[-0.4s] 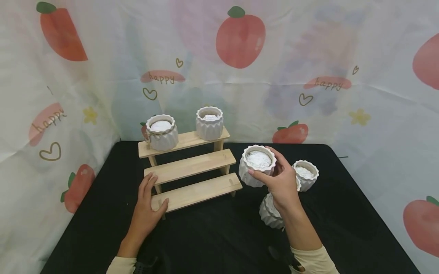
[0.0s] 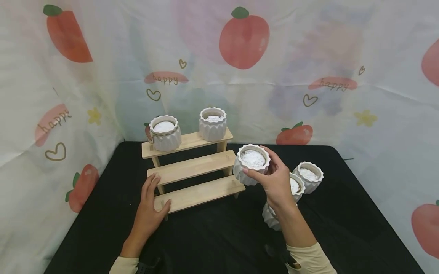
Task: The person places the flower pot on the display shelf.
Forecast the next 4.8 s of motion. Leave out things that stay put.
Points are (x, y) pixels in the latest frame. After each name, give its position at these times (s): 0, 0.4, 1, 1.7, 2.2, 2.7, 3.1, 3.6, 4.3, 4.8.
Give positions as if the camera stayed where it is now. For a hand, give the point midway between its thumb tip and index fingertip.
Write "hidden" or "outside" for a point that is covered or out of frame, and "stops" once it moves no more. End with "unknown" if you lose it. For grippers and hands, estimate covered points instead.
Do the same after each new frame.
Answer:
white ribbed flower pot: (251, 164) (243, 162) (231, 159) (214, 158) (210, 158) stops
right hand: (260, 158) (251, 156) (238, 153) (221, 151) (216, 151) (217, 151) (217, 151) (216, 151) (225, 159) (246, 169)

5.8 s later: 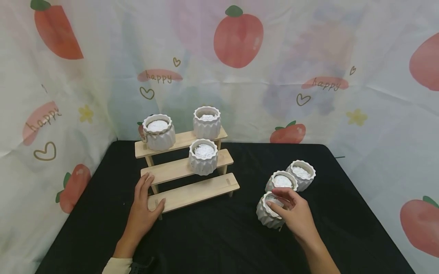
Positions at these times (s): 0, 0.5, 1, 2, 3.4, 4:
white ribbed flower pot with twine: (273, 210) (273, 210) (274, 209) (273, 209) (263, 193) (250, 187)
right hand: (276, 196) (292, 201) (285, 205) (281, 204) (271, 187) (257, 181)

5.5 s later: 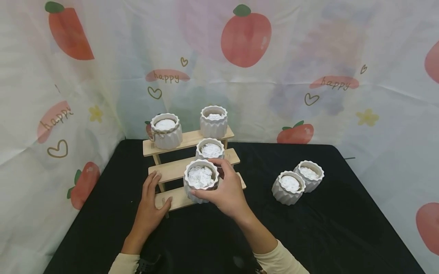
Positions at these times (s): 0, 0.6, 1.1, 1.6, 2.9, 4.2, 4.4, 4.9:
white ribbed flower pot with twine: (201, 180) (183, 173) (177, 169) (175, 166) stops
right hand: (208, 176) (191, 167) (186, 161) (183, 158) (183, 154) (212, 177) (223, 182) (267, 193)

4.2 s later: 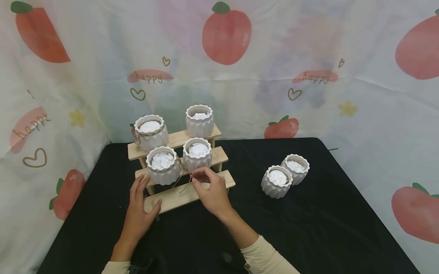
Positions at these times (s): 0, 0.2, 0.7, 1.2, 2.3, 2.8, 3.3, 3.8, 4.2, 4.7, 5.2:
white ribbed flower pot: (276, 182) (276, 182) (276, 182) (276, 182) (277, 181) (276, 180) (276, 181) (273, 177) (266, 173) (256, 171) (241, 170)
right hand: (201, 176) (212, 180) (256, 189) (282, 198) (289, 179) (285, 175) (285, 175) (282, 169) (276, 165) (264, 164) (249, 163)

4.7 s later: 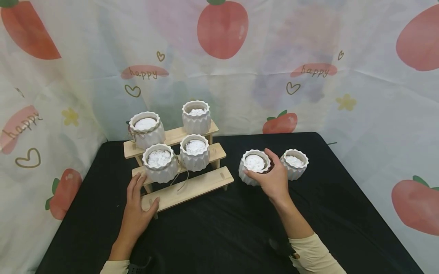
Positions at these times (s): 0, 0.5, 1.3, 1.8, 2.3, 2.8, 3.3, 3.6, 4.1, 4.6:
white ribbed flower pot: (254, 167) (239, 167) (223, 172) stops
right hand: (262, 160) (248, 160) (230, 164) (228, 166) (229, 166) (243, 171) (264, 176) (288, 175) (314, 168) (305, 161)

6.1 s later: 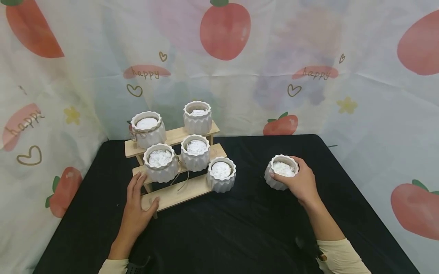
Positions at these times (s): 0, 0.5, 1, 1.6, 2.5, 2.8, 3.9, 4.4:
white ribbed flower pot: (281, 172) (271, 178) (255, 181) (226, 189) (190, 195) (185, 193) (183, 189) (186, 186)
right hand: (288, 165) (276, 172) (258, 177) (230, 185) (196, 191) (191, 189) (188, 186) (191, 184)

